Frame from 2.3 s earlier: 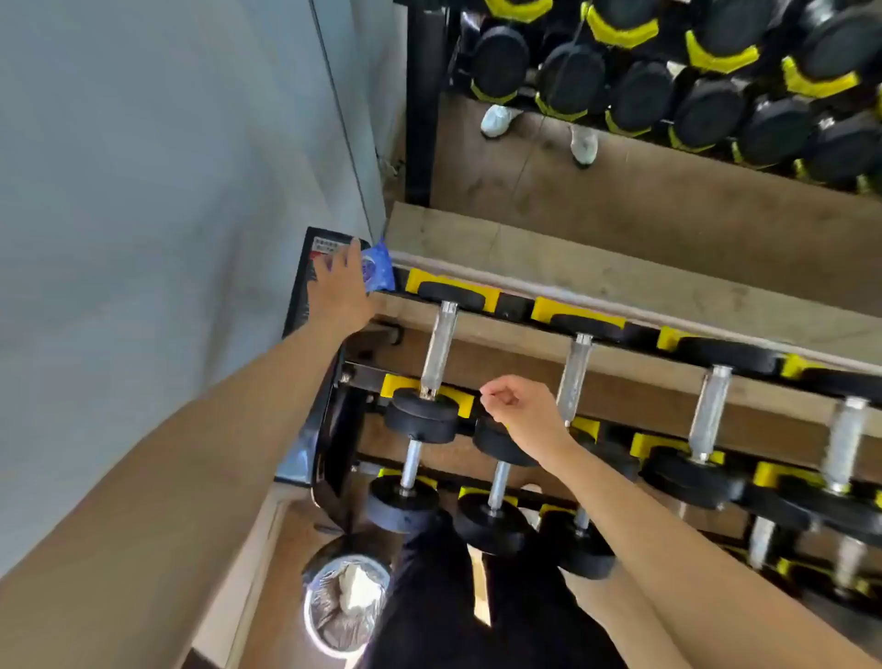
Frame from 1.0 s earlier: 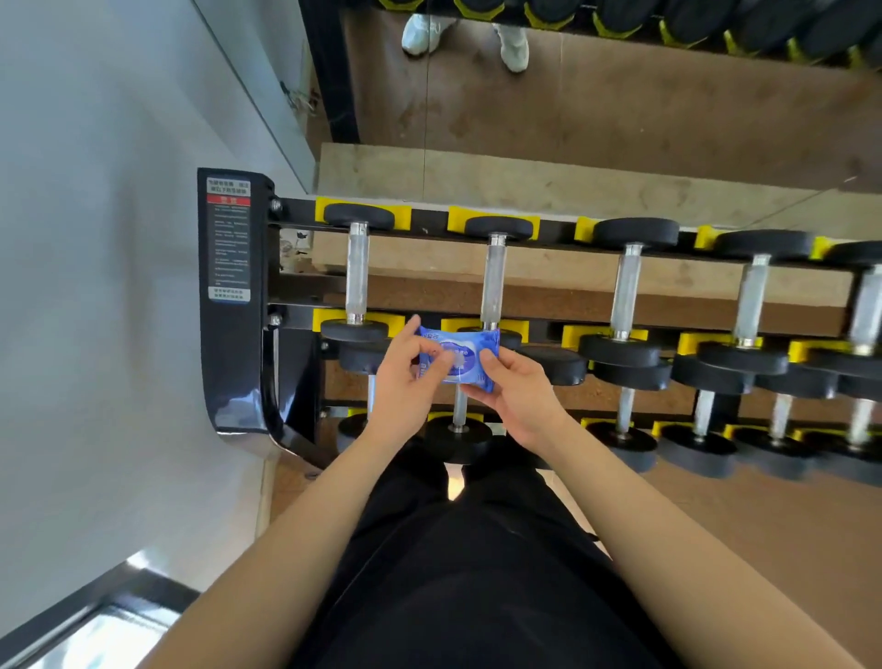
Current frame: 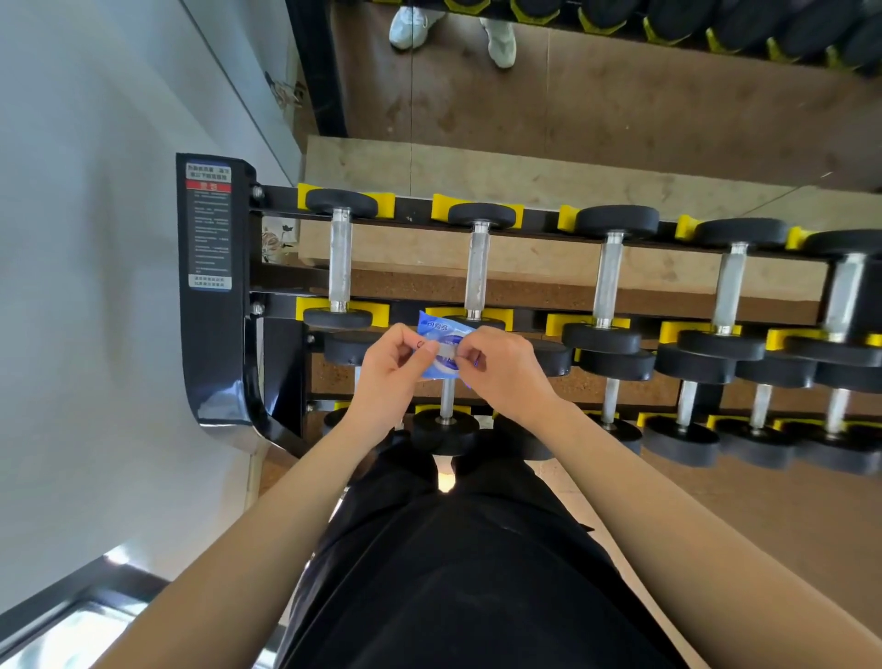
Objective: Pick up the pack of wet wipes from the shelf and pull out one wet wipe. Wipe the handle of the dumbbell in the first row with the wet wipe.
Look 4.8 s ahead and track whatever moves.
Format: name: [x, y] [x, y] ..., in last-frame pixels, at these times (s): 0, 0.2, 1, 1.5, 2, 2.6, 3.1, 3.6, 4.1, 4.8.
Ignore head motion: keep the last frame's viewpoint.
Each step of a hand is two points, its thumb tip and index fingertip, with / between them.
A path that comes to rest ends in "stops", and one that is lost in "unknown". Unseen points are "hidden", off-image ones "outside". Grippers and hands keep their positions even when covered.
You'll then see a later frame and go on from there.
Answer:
blue pack of wet wipes: [444, 346] [444, 346] [443, 353] [441, 349] [426, 333] [408, 321] [399, 329] [326, 331] [247, 280] [215, 188]
white wet wipe: hidden hidden hidden [452, 345] [475, 316] [510, 381] [466, 366] [396, 366] [339, 311] [370, 306]
left hand: [431, 343]/[429, 350] [426, 340]/[424, 348] [418, 336]/[414, 346] [420, 335]/[416, 344] [399, 327]/[396, 337] [377, 314]/[371, 322] [369, 314]/[360, 309] [320, 324]/[275, 312] [218, 299]/[207, 286] [210, 207]/[178, 214]
right hand: [451, 362]/[453, 357] [451, 360]/[460, 359] [471, 345]/[469, 350] [458, 345]/[461, 342] [494, 312]/[486, 305] [496, 297]/[488, 308] [416, 329]/[430, 320] [339, 324]/[349, 320] [294, 271]/[292, 282] [344, 269]/[332, 278]

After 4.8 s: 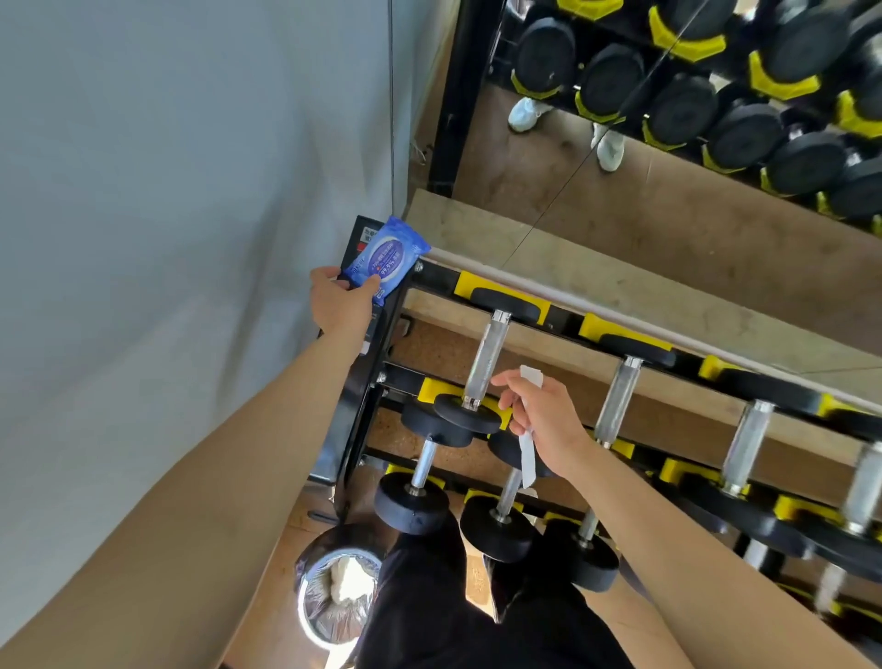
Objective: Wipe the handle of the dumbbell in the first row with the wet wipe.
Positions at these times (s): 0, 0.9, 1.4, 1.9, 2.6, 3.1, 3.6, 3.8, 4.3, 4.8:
white wet wipe: [528, 428] [535, 440] [604, 481] [584, 492] [540, 415] [499, 362] [476, 344] [463, 389] [471, 369] [504, 350]
left hand: [378, 275]/[343, 272] [527, 433]/[527, 435] [599, 494]/[594, 474] [570, 460]/[573, 459] [487, 432]/[478, 414] [482, 417]/[438, 389] stops
right hand: [508, 381]/[492, 385] [552, 392]/[513, 384] [629, 429]/[591, 430] [620, 481]/[610, 475] [538, 414]/[544, 409] [497, 372]/[494, 365] [486, 357]/[485, 353] [473, 404]/[465, 394] [483, 388]/[474, 375] [516, 357]/[507, 354]

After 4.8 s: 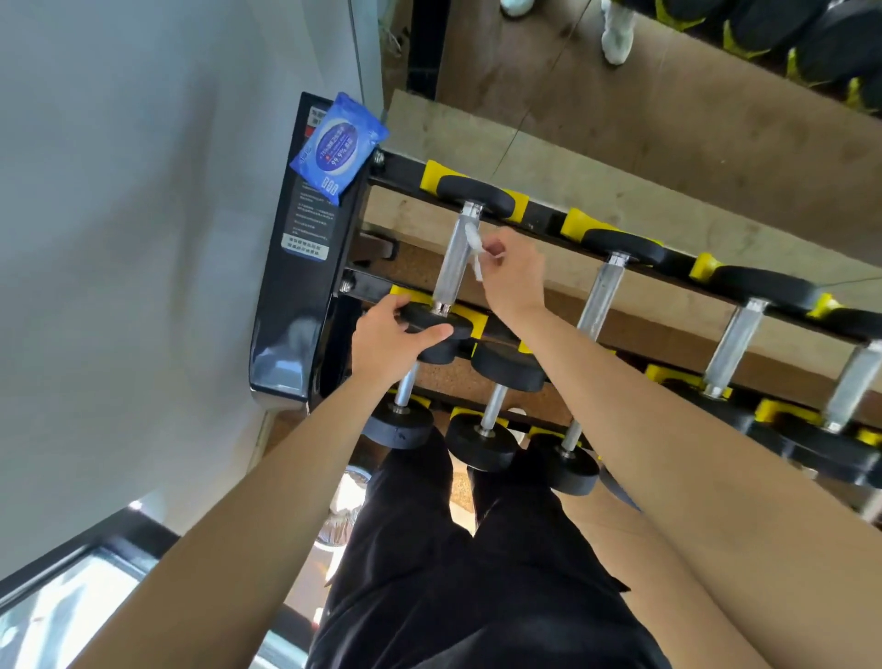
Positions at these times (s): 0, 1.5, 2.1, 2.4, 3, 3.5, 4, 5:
white wet wipe: [474, 248] [436, 303] [442, 300] [454, 289] [447, 234] [477, 218] [476, 244] [424, 296]
left hand: [448, 326]/[407, 295] [416, 288]/[420, 288] [423, 296]/[418, 286] [428, 285]/[417, 278] [413, 208]/[393, 204] [446, 198]/[434, 215] [443, 228]/[433, 233] [386, 279]/[379, 278]
right hand: [487, 256]/[478, 252] [461, 308]/[460, 299] [473, 317]/[480, 315] [483, 295]/[490, 299] [486, 239]/[490, 255] [515, 216]/[513, 247] [513, 249]/[515, 267] [454, 309]/[466, 315]

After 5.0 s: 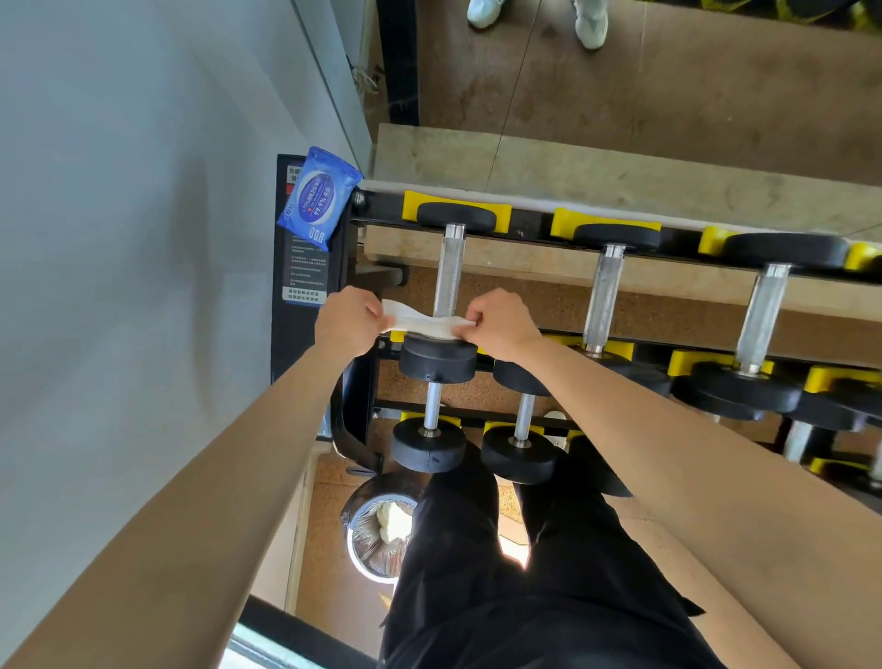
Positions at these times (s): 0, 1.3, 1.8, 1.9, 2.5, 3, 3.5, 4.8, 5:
white wet wipe: [425, 323] [429, 269] [432, 283] [433, 287] [457, 321] [459, 300] [452, 263] [430, 274] [432, 288]
left hand: [385, 313]/[378, 312] [416, 267]/[425, 259] [407, 280]/[400, 276] [412, 288]/[409, 280] [417, 318]/[415, 310] [422, 300]/[417, 293] [416, 260]/[415, 257] [393, 268]/[397, 269] [398, 283]/[403, 285]
right hand: [455, 330]/[468, 335] [476, 298]/[480, 258] [468, 299]/[467, 297] [475, 301]/[477, 299] [498, 318]/[493, 320] [508, 299]/[500, 300] [511, 263]/[502, 256] [483, 286]/[486, 273] [490, 287]/[491, 278]

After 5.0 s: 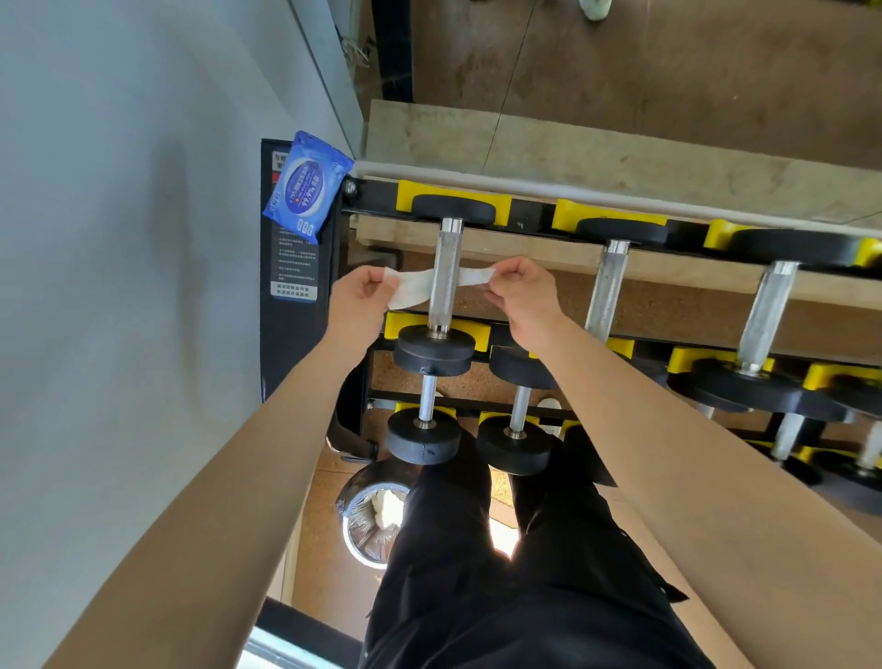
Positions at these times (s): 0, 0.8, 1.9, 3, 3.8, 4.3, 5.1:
white wet wipe: [427, 284] [390, 312] [621, 338] [584, 323] [634, 359] [614, 341] [597, 338]
left hand: [392, 279]/[397, 281] [356, 307]/[360, 308] [601, 344]/[607, 337] [588, 364]/[578, 349] [585, 363]/[582, 334] [613, 329]/[611, 337] [566, 329]/[556, 327]
right hand: [488, 283]/[490, 274] [470, 332]/[461, 336] [633, 334]/[626, 325] [593, 332]/[590, 344] [640, 337]/[621, 340] [645, 343]/[639, 340] [624, 348]/[639, 348]

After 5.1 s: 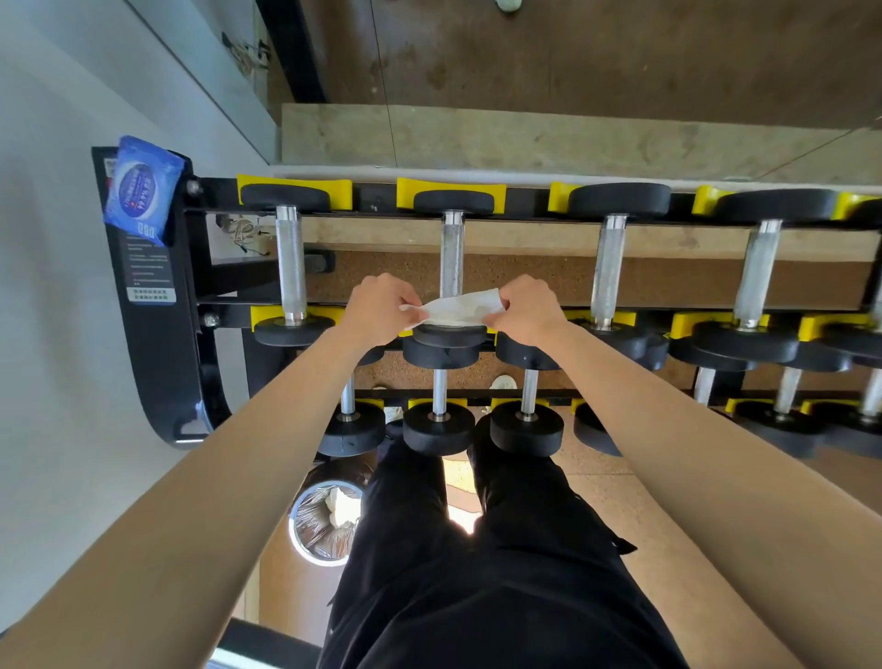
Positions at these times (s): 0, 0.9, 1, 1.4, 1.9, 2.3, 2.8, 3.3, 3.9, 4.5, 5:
white wet wipe: [456, 310] [442, 275] [455, 266] [443, 260] [442, 232] [453, 237] [461, 268] [437, 299] [384, 280] [447, 259] [431, 244]
left hand: [421, 305]/[418, 304] [404, 259]/[398, 265] [418, 255]/[414, 262] [405, 254]/[401, 254] [405, 221]/[403, 225] [422, 226]/[422, 230] [426, 263]/[419, 273] [399, 287]/[384, 302] [345, 262]/[340, 274] [428, 242]/[435, 242] [400, 224]/[404, 228]
right hand: [484, 317]/[500, 316] [473, 288]/[481, 285] [492, 276]/[499, 273] [470, 261]/[470, 259] [481, 219]/[475, 227] [485, 225]/[479, 229] [499, 255]/[498, 255] [479, 289]/[475, 287] [487, 287]/[482, 286] [478, 249]/[474, 245] [468, 227]/[471, 231]

